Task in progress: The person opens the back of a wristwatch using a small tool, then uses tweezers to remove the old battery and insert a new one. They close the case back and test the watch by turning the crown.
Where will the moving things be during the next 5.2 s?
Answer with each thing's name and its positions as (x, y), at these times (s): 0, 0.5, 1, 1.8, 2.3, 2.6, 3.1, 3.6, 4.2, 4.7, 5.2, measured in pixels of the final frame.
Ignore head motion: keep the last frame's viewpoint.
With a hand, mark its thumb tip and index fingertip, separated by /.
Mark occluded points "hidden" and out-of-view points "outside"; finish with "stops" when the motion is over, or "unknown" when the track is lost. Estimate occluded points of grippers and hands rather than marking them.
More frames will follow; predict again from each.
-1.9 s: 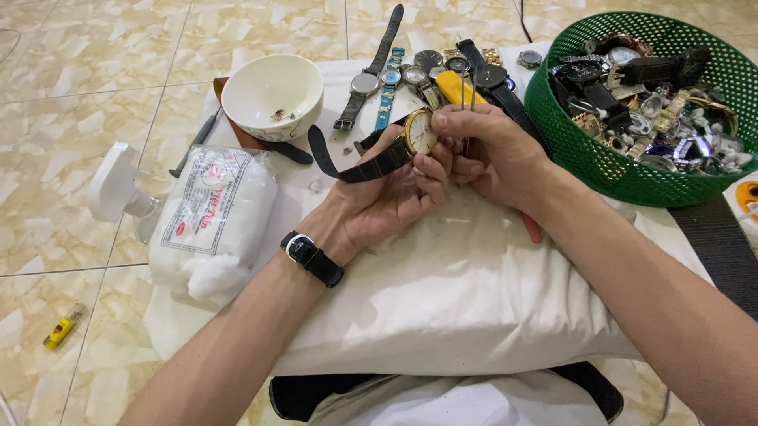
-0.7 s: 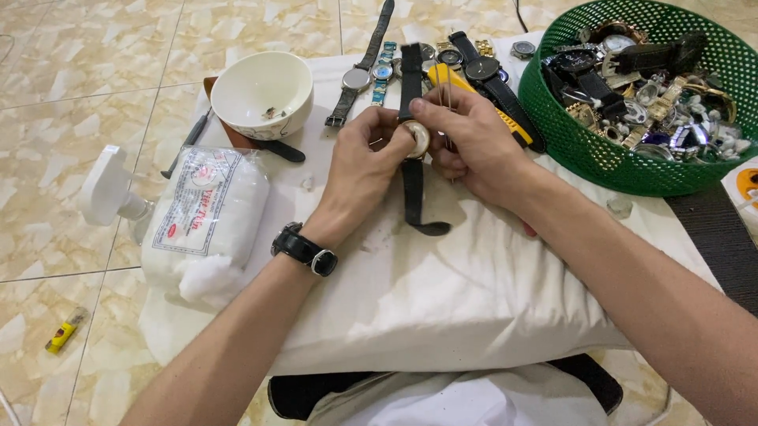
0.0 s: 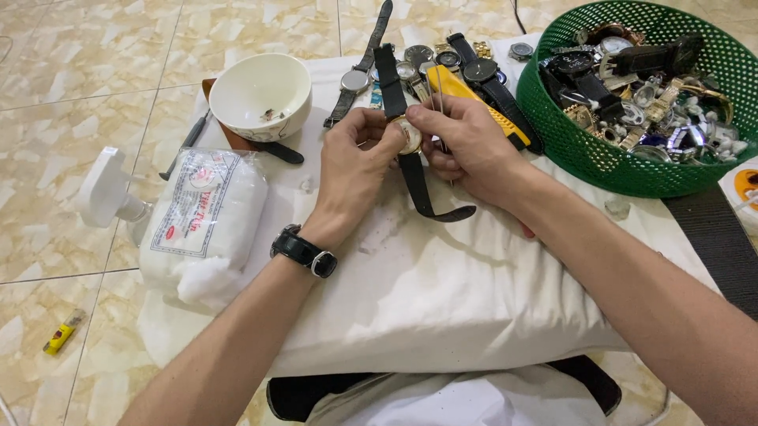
gold watch with black strap: (405, 135) (403, 133) (405, 130) (408, 129) (408, 132) (408, 131) (397, 111) (370, 106) (371, 111) stops
left hand: (397, 129)/(396, 123) (397, 128)/(397, 125) (401, 125)/(399, 117) (401, 126)/(401, 114) (402, 129)/(402, 120) (404, 127)/(403, 119) (381, 106)/(397, 113) (351, 102)/(381, 86) (351, 104)/(388, 89) (353, 103)/(388, 92) (355, 106)/(391, 95)
right hand: (415, 108)/(419, 119) (405, 136)/(414, 124) (408, 137)/(412, 121) (404, 132)/(415, 119) (404, 134)/(414, 123) (405, 140)/(413, 125) (445, 87)/(425, 107) (423, 105)/(417, 111) stops

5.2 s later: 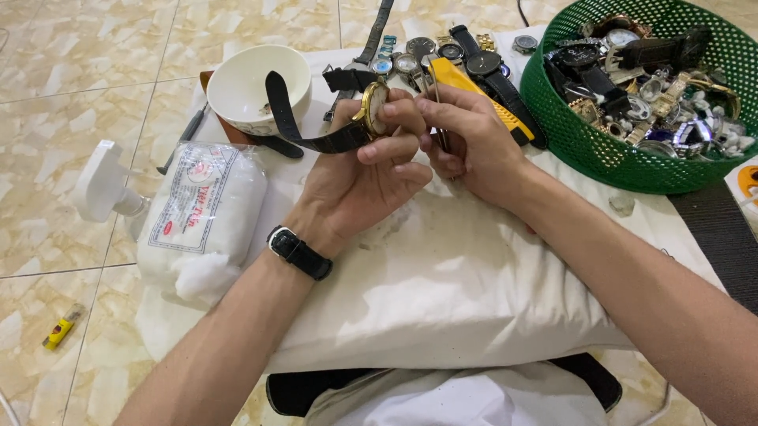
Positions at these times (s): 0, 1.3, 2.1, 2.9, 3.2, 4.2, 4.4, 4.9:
gold watch with black strap: (375, 109) (367, 105) (370, 107) (384, 110) (390, 120) (399, 123) (399, 123) (394, 112)
left hand: (356, 100)/(393, 89) (351, 95)/(376, 88) (355, 100)/(385, 89) (377, 101)/(390, 93) (391, 112)/(387, 107) (393, 121)/(394, 111) (391, 123)/(394, 112) (390, 123)/(383, 100)
right hand: (425, 103)/(415, 113) (424, 112)/(417, 118) (423, 115)/(413, 119) (418, 111)/(412, 110) (412, 114)/(412, 112) (413, 118)/(414, 115) (412, 119)/(413, 115) (424, 90)/(418, 95)

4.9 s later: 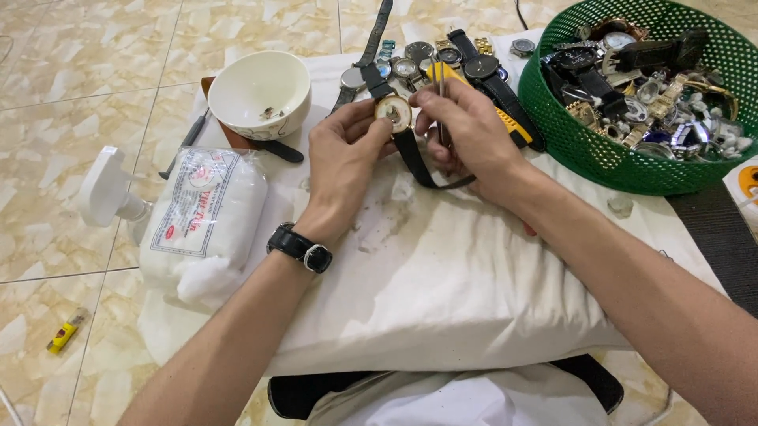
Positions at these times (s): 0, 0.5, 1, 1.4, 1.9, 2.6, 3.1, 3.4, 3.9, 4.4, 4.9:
gold watch with black strap: (393, 115) (386, 110) (383, 111) (386, 112) (383, 110) (346, 84) (343, 89) (318, 72) (371, 87) (382, 114) (382, 101)
metal tweezers: (441, 104) (427, 115) (425, 117) (425, 118) (423, 111) (384, 222) (377, 230) (381, 209) (454, 95) (426, 115) (431, 127)
left hand: (389, 126)/(383, 103) (386, 123)/(379, 89) (392, 124)/(379, 89) (397, 124)/(382, 92) (395, 122)/(380, 91) (301, 47)/(355, 73) (303, 54)/(352, 71) (265, 46)/(332, 53) (347, 87)/(375, 67) (365, 106)/(378, 92) (361, 101)/(388, 70)
right hand: (423, 92)/(417, 98) (419, 121)/(416, 116) (418, 117)/(414, 114) (417, 120)/(414, 113) (417, 111)/(410, 111) (398, 225)/(395, 223) (387, 237)/(403, 228) (394, 217)/(403, 211) (450, 111)/(450, 119) (427, 126)/(431, 131) (430, 136)/(431, 131)

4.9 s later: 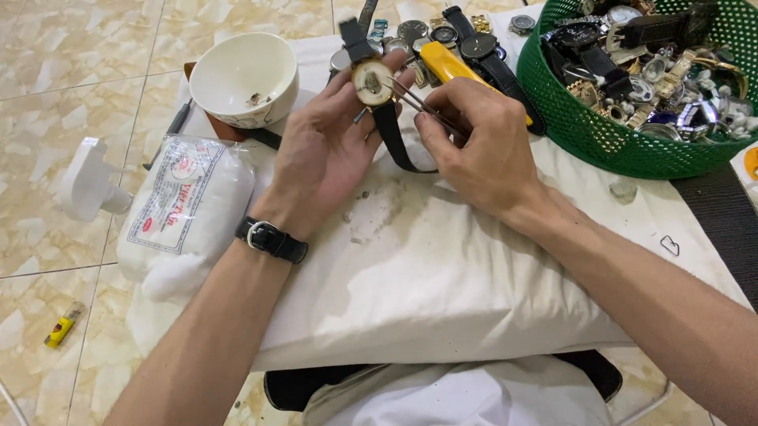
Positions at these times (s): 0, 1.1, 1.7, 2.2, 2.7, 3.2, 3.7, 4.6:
gold watch with black strap: (373, 83) (386, 80) (388, 80) (390, 82) stops
left hand: (349, 83)/(379, 49) (369, 104)/(373, 57) (372, 101)/(377, 62) (374, 101)/(377, 66) (374, 102)/(377, 65) (375, 108)/(385, 56) (376, 106)/(387, 56) (377, 108)/(391, 62)
right hand: (425, 119)/(426, 114) (430, 112)/(428, 111) (431, 114)/(429, 116) (428, 116)/(428, 118) (434, 115)/(431, 119) stops

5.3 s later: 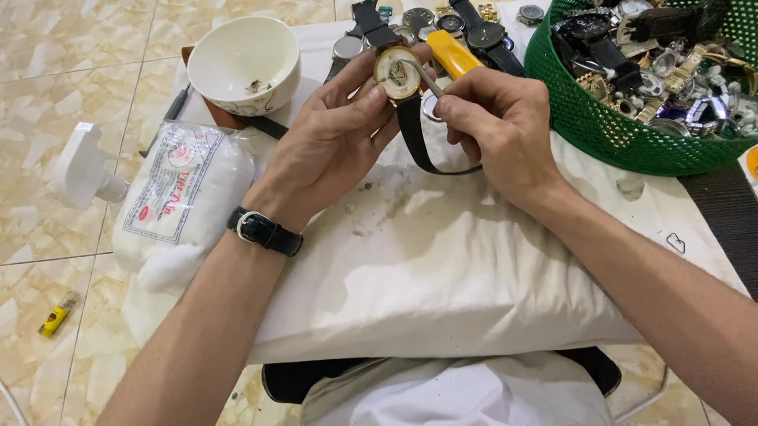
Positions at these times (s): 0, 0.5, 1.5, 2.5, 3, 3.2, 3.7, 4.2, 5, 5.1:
gold watch with black strap: (398, 73) (393, 75) (380, 73) (377, 79) (381, 79) (383, 76) (383, 94) stops
metal tweezers: (436, 90) (433, 91) (429, 110) (424, 112) (425, 113) (425, 110) (427, 99) (418, 108) stops
left hand: (378, 102)/(398, 47) (372, 95)/(392, 58) (370, 97)/(381, 49) (374, 90)/(387, 54) (376, 91)/(392, 57) (380, 93)/(390, 56) (386, 104)/(391, 76) (386, 98)/(390, 69) stops
right hand: (447, 104)/(440, 115) (443, 109)/(438, 113) (430, 119)/(430, 106) (431, 125)/(432, 120) (431, 128)/(431, 123) (431, 126)/(432, 119) (437, 109)/(434, 125) (423, 116)/(431, 132) stops

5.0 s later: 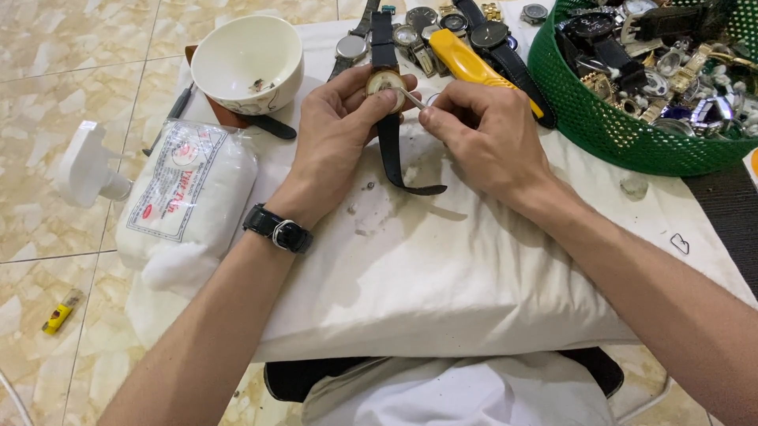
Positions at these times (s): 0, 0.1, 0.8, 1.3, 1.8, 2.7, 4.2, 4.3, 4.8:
metal tweezers: (422, 106) (421, 107) (421, 105) (421, 105) (421, 105) (422, 105) (421, 110) (421, 110) (431, 94)
left hand: (389, 98)/(392, 68) (389, 99)/(393, 69) (392, 105)/(387, 68) (393, 106)/(392, 73) (392, 110)/(393, 72) (392, 108)/(393, 72) (397, 112)/(398, 74) (397, 111)/(397, 71) (389, 104)/(388, 64)
right hand: (426, 114)/(431, 128) (426, 113)/(431, 127) (428, 113)/(430, 125) (426, 113)/(430, 129) (427, 115)/(430, 127) (429, 114)/(432, 126) (428, 118)/(430, 120) (430, 119)/(430, 120) (433, 106)/(435, 113)

